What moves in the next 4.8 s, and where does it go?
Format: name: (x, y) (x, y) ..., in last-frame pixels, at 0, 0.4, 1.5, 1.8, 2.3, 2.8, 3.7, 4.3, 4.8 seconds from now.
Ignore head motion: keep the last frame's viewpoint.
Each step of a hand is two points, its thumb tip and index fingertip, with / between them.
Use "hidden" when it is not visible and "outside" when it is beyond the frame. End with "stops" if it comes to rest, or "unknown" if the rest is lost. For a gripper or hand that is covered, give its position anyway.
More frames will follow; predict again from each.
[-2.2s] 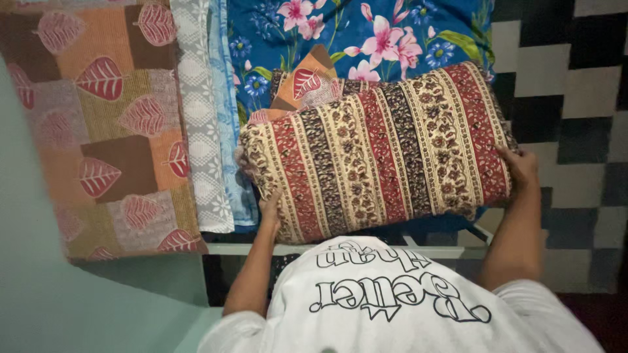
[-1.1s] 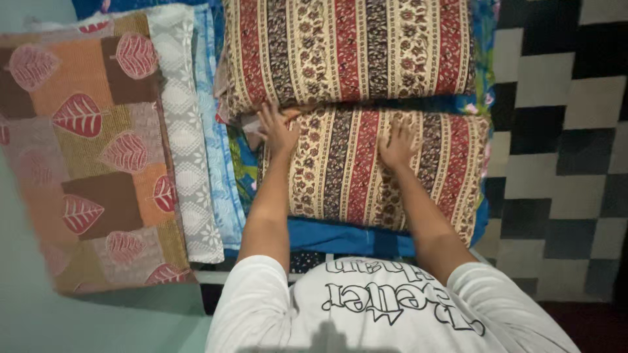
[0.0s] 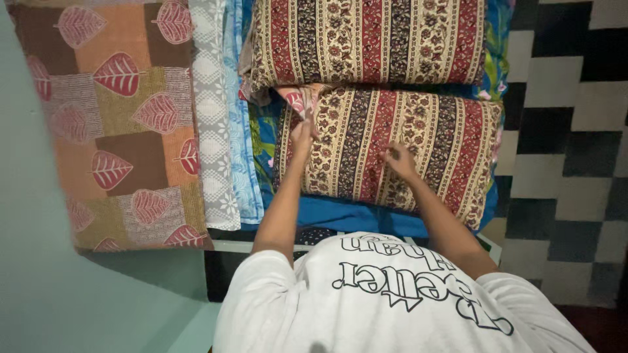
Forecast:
orange patchwork leaf-print pillow: (123, 113) (123, 113) (123, 113) (123, 113) (123, 113) (123, 113) (144, 114) (161, 132) (265, 144)
orange leaf-print pillowcase: (299, 101) (288, 158) (280, 211) (297, 191) (295, 184) (292, 174) (269, 187) stops
left hand: (308, 119)/(316, 122) (307, 165)/(313, 172) (259, 217)/(257, 207) (270, 199)/(261, 194) (279, 197)/(276, 194) (240, 195)/(234, 192) (106, 108)/(79, 110) (114, 124)/(112, 140) (204, 141)/(172, 120)
right hand: (380, 152)/(381, 145) (362, 184)/(369, 167) (328, 200)/(323, 199) (334, 207)/(329, 195) (324, 199)/(320, 193) (288, 170)/(286, 164) (242, 114)/(250, 106) (266, 109)/(267, 108) (354, 180)/(332, 164)

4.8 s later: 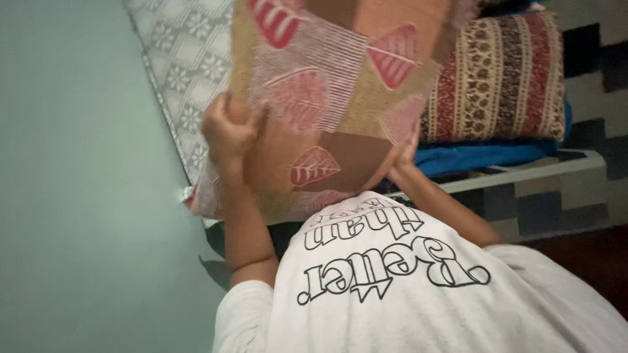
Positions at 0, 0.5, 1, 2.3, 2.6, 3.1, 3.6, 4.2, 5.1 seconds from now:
red and cream striped floral pillow: (500, 4) (500, 4) (500, 4) (500, 4) (500, 4) (500, 4) (500, 4) outside outside
orange patchwork leaf-print pillow: (339, 88) (583, 54) (526, 38) (477, 39) (483, 62) (479, 78) (488, 78) (503, 30) (503, 30)
left hand: (269, 104)/(229, 93) (515, 16)/outside (438, 62)/(425, 36) (359, 62)/(350, 81) (352, 110)/(344, 119) (346, 129)/(346, 134) (370, 84)/(356, 76) (348, 31)/(323, 34) (318, 41)/(313, 41)
right hand: (419, 123)/(387, 114) (521, 134)/(488, 113) (510, 86)/(502, 83) (597, 25)/(584, 44) (604, 28)/(595, 51) (595, 56)/(604, 63) (524, 59)/(559, 37) outside outside

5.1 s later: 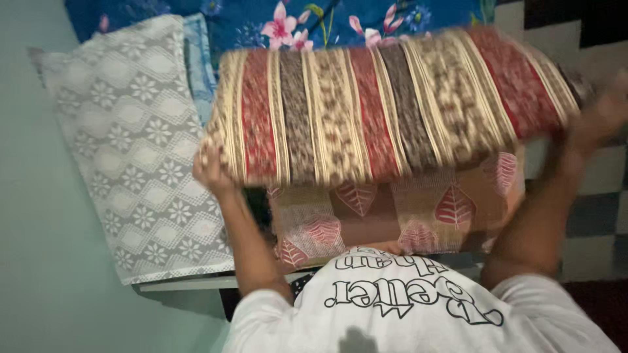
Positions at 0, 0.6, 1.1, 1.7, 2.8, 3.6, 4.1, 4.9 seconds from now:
red and cream striped floral pillow: (383, 110) (435, 307) (411, 243) (387, 250) (449, 272) (447, 270) stops
orange leaf-print pillowcase: (248, 248) (248, 248) (248, 248) (248, 248) (248, 248) (248, 248) (248, 248) (274, 229)
left hand: (214, 149)/(211, 143) (262, 275)/(260, 266) (271, 239)/(260, 236) (269, 257)/(246, 243) outside outside outside (287, 242)/(273, 223)
right hand: (595, 86)/(576, 102) outside/(620, 339) (467, 284)/(476, 264) (390, 164)/(408, 147) (354, 224)/(373, 194) (351, 225)/(362, 200) (355, 224)/(365, 200) (365, 225)/(376, 199)

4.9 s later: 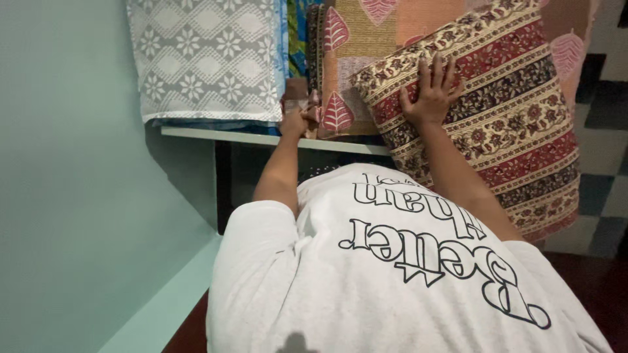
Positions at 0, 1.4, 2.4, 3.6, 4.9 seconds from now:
red and cream striped floral pillow: (476, 123) (542, 122) stops
orange leaf-print pillowcase: (299, 106) (406, 30) (397, 65) (498, 78) (411, 63)
left hand: (309, 121)/(300, 100) (388, 40)/(408, 15) (406, 98)/(427, 33) unknown
right hand: (404, 89)/(424, 59) (423, 72)/(431, 37) (444, 73)/(443, 65) (414, 117)/(414, 94) (460, 46)/(474, 25)

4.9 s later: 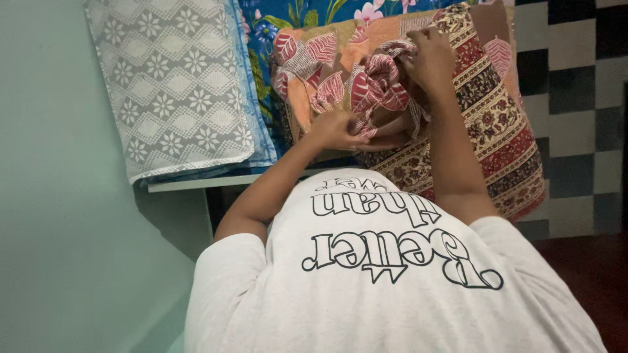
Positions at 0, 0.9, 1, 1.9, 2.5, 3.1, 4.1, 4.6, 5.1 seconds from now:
orange leaf-print pillowcase: (358, 88) (405, 37) (388, 58) (375, 73) (354, 84) (345, 76) (357, 51) (358, 60) (365, 61)
left hand: (362, 145)/(348, 126) (329, 59)/(331, 56) (322, 98)/(328, 100) (321, 102)/(319, 90) (295, 89)/(293, 90) (250, 78)/(251, 72) (311, 113)/(308, 99) (316, 131)/(321, 128) (324, 131)/(320, 133)
right hand: (403, 62)/(410, 42) (515, 71)/(531, 54) (480, 104)/(497, 82) (462, 66)/(466, 58) (409, 97)/(423, 77) (444, 35)/(447, 26) (459, 18)/(460, 13) (473, 18)/(473, 12) (496, 27)/(497, 20)

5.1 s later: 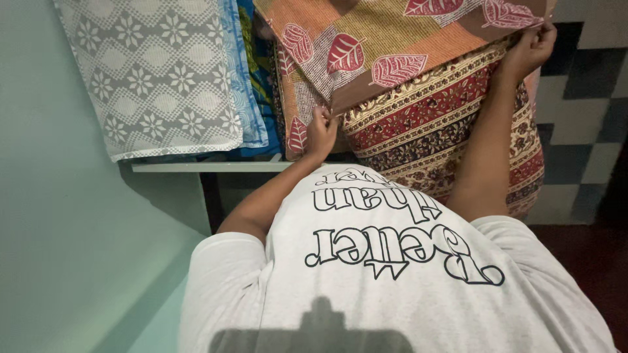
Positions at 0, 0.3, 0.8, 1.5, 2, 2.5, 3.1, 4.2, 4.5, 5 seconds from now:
red and cream striped floral pillow: (446, 127) (446, 127) (446, 127) (446, 127) (446, 127) (456, 138) (432, 147) (443, 145) (432, 146) (436, 147)
orange leaf-print pillowcase: (388, 41) (379, 48) (391, 48) (380, 60) (384, 61) (368, 63) (335, 72) (365, 65) (347, 61) (360, 65)
left hand: (335, 115)/(329, 116) (345, 138)/(338, 136) (363, 130)/(355, 127) (367, 160)/(367, 154) (363, 160)/(364, 154) (364, 157)/(364, 153) (323, 140)/(307, 114) (369, 160)/(357, 162) (339, 154)/(335, 150) (363, 145)/(346, 130)
right hand: (538, 16)/(541, 8) (509, 20)/(517, 22) (544, 35)/(546, 32) (502, 20)/(504, 23) (514, 45)/(523, 41) (448, 103)/(466, 91) (348, 163)/(379, 131) (371, 126)/(397, 103) (347, 138)/(361, 115) (372, 122)/(385, 108)

